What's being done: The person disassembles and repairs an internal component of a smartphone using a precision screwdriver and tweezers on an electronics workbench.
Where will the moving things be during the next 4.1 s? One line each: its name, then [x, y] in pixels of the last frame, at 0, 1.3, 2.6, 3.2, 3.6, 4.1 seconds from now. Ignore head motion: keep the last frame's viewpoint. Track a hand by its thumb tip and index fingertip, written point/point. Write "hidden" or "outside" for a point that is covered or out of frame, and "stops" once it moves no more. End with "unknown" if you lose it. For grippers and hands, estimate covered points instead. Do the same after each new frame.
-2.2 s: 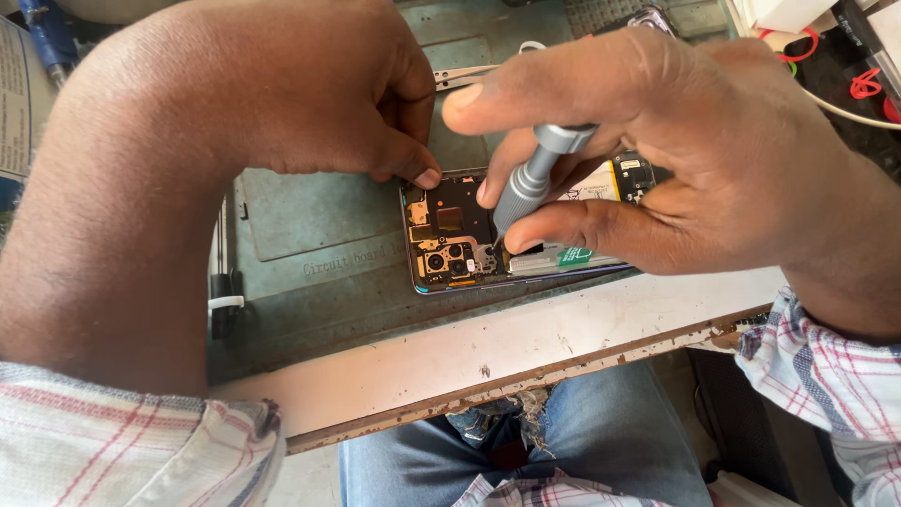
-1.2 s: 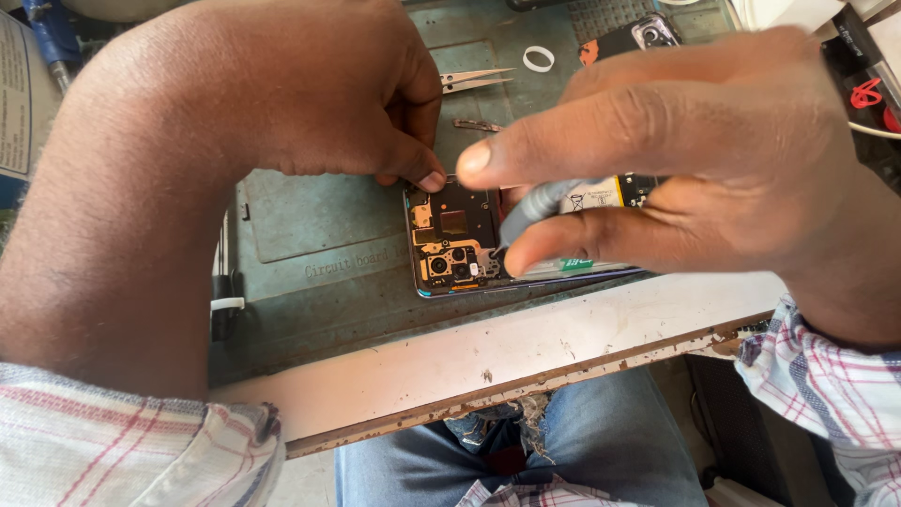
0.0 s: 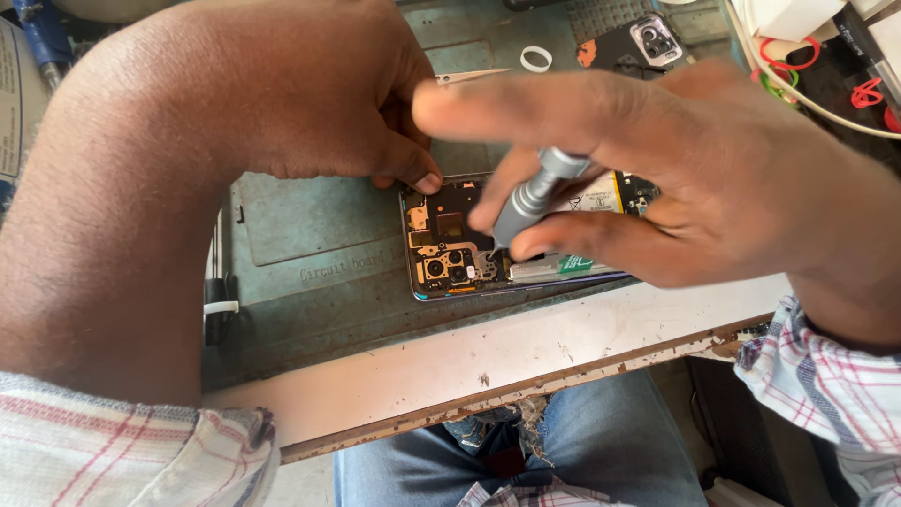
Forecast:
grey precision screwdriver: [531, 200] [551, 195] [658, 40] [663, 38] [683, 13] [685, 12]
left hand: [417, 179]/[411, 136] [415, 181]/[414, 151] [491, 137]/[524, 149] [497, 102]/[526, 143] [500, 78]/[518, 131] [514, 81]/[526, 126]
right hand: [533, 253]/[475, 111] [554, 245]/[522, 135] [615, 99]/outside [615, 95]/outside [627, 71]/outside [638, 68]/outside

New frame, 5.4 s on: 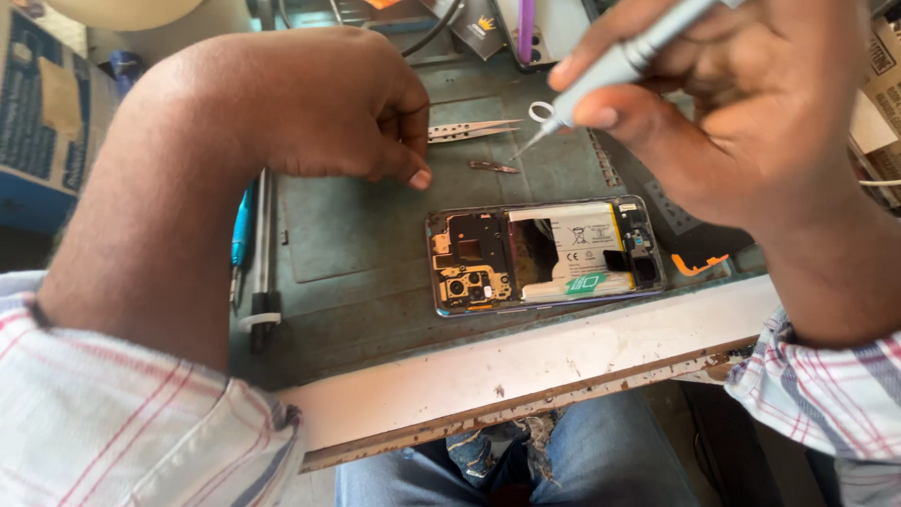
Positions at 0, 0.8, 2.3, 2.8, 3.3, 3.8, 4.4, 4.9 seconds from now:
grey precision screwdriver: [622, 63] [455, 162] [457, 160] [458, 156] [460, 165] [455, 163] [466, 145] [687, 25]
left hand: [421, 187]/[401, 161] [399, 215]/[380, 183] [405, 214]/[393, 178] [408, 219]/[390, 185] [404, 215]/[386, 177] [402, 213]/[394, 183] [416, 216]/[393, 182] [471, 170]/[455, 150]
right hand: [587, 93]/outside [447, 204]/[418, 93] [445, 222]/[408, 95] [446, 209]/[406, 84] [450, 213]/[405, 93] [448, 213]/[403, 102] [465, 176]/[444, 92] [657, 68]/[679, 27]

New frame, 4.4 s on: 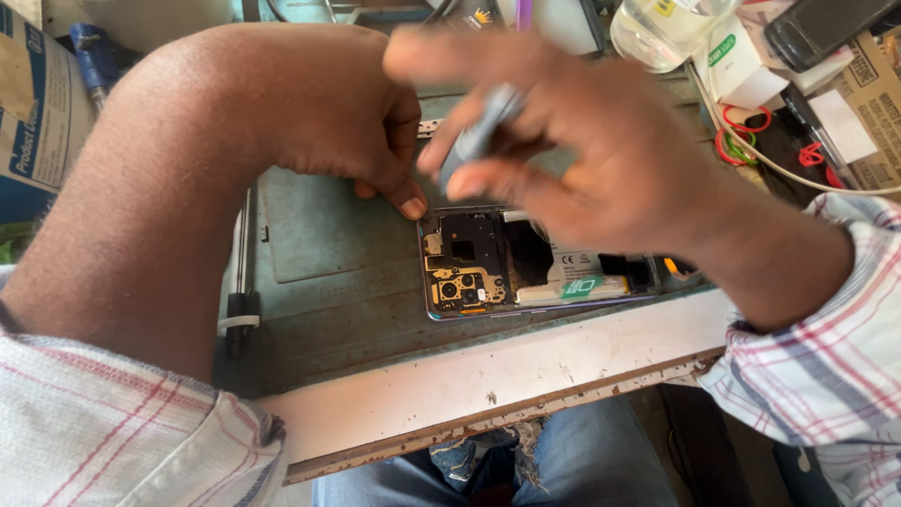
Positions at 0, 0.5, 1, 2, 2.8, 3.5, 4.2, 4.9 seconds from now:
grey precision screwdriver: [473, 142] [687, 35] [661, 72] [656, 58] [641, 146] [615, 182] [666, 34] [658, 57]
left hand: [413, 213]/[389, 178] [470, 169]/[454, 148] [474, 170]/[461, 155] [477, 168]/[469, 156] [475, 171]/[477, 152] [474, 171]/[478, 151] [484, 169]/[484, 155] [483, 172]/[485, 155]
right hand: [469, 174]/[454, 86] [657, 76]/[679, 37] [642, 115]/[631, 23] [638, 99]/outside [635, 192]/[585, 91] [619, 233]/[563, 142] [647, 70]/[655, 51] [627, 98]/[617, 7]

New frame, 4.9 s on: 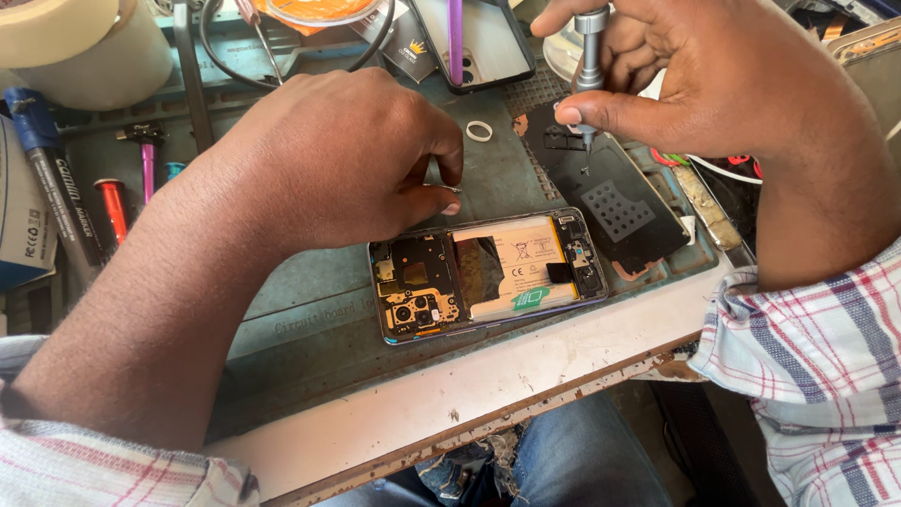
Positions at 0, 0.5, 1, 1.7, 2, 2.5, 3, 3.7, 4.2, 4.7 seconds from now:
grey precision screwdriver: [588, 77] [600, 74] [569, 194] [576, 185] [573, 193] [583, 117] [596, 57] [608, 43] [622, 39] [621, 34]
left hand: [437, 196]/[438, 179] [437, 200]/[438, 183] [437, 204]/[438, 184] [440, 201]/[437, 184] [441, 203]/[440, 181] [517, 257]/[526, 218] [503, 211]/[502, 189] [490, 175]/[494, 177] [493, 172]/[492, 169] [486, 164]/[499, 163]
right hand: [565, 117]/[545, 33] [581, 114]/[561, 29] [570, 238]/[517, 155] [575, 236]/[527, 149] [571, 237]/[519, 151] [570, 167]/[559, 44] [571, 101]/[578, 80] [590, 89]/[588, 62] [593, 80]/[600, 54] [586, 75]/[589, 40]

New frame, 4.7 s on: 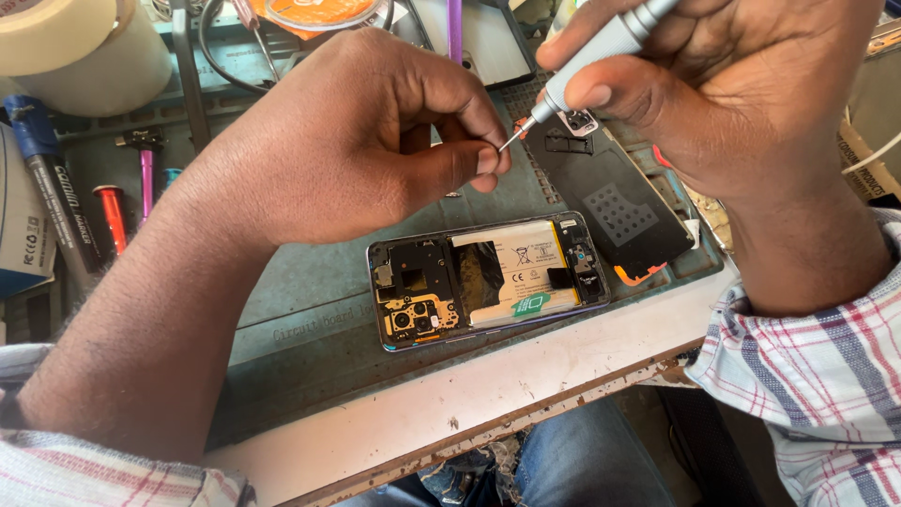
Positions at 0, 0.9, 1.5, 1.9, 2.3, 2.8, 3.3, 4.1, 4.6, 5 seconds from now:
grey precision screwdriver: [624, 32] [605, 50] [448, 286] [432, 297] [417, 305] [417, 306] [419, 306] [427, 320] [417, 340] [435, 312]
left hand: [488, 165]/[501, 164] [455, 160]/[465, 159] [391, 254]/[375, 234] [389, 256]/[379, 237] [389, 261]/[379, 239] [379, 246]/[375, 235] [384, 250]/[379, 235] stops
right hand: [589, 74]/[591, 39] [603, 82]/outside [438, 333]/[419, 251] [432, 345]/[393, 253] [434, 346]/[363, 235] [441, 341]/[390, 250] [435, 341]/[380, 246] [440, 360]/[389, 288] [440, 360]/[374, 313] [448, 350]/[396, 281]

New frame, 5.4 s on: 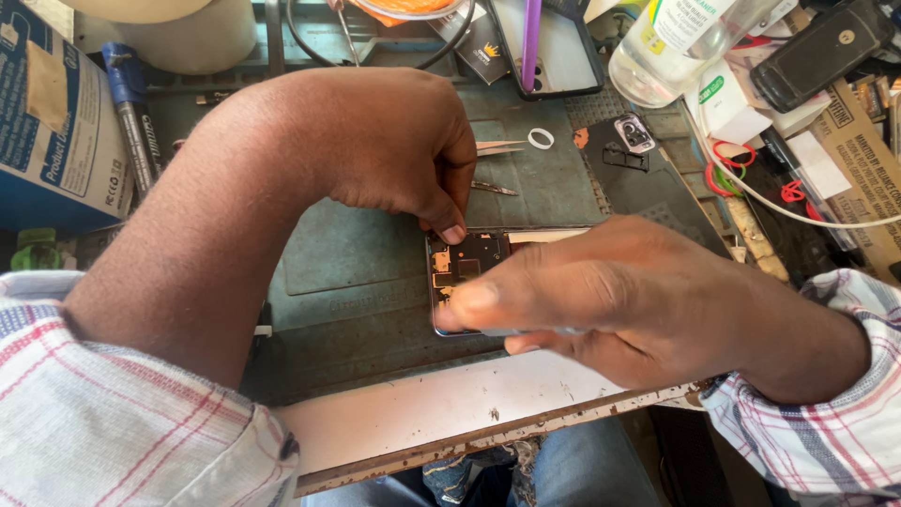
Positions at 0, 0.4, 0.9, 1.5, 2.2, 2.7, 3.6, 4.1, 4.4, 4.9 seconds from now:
grey precision screwdriver: [504, 331] [574, 256] [685, 87] [647, 122] [646, 120] [640, 129] [544, 174] [538, 173] [542, 177] [545, 182]
left hand: [449, 237]/[440, 219] [449, 240]/[443, 223] [506, 203]/[512, 185] [517, 200]/[536, 193] [511, 190]/[524, 193] [509, 201]/[532, 180] [419, 232]/[416, 219] stops
right hand: [507, 356]/[467, 293] [551, 303]/[548, 201] [655, 122]/outside [616, 152]/outside [611, 155]/outside [602, 166]/outside [518, 214]/[517, 93] [535, 202]/[522, 80] [527, 216]/[517, 104] [529, 216]/[519, 96]

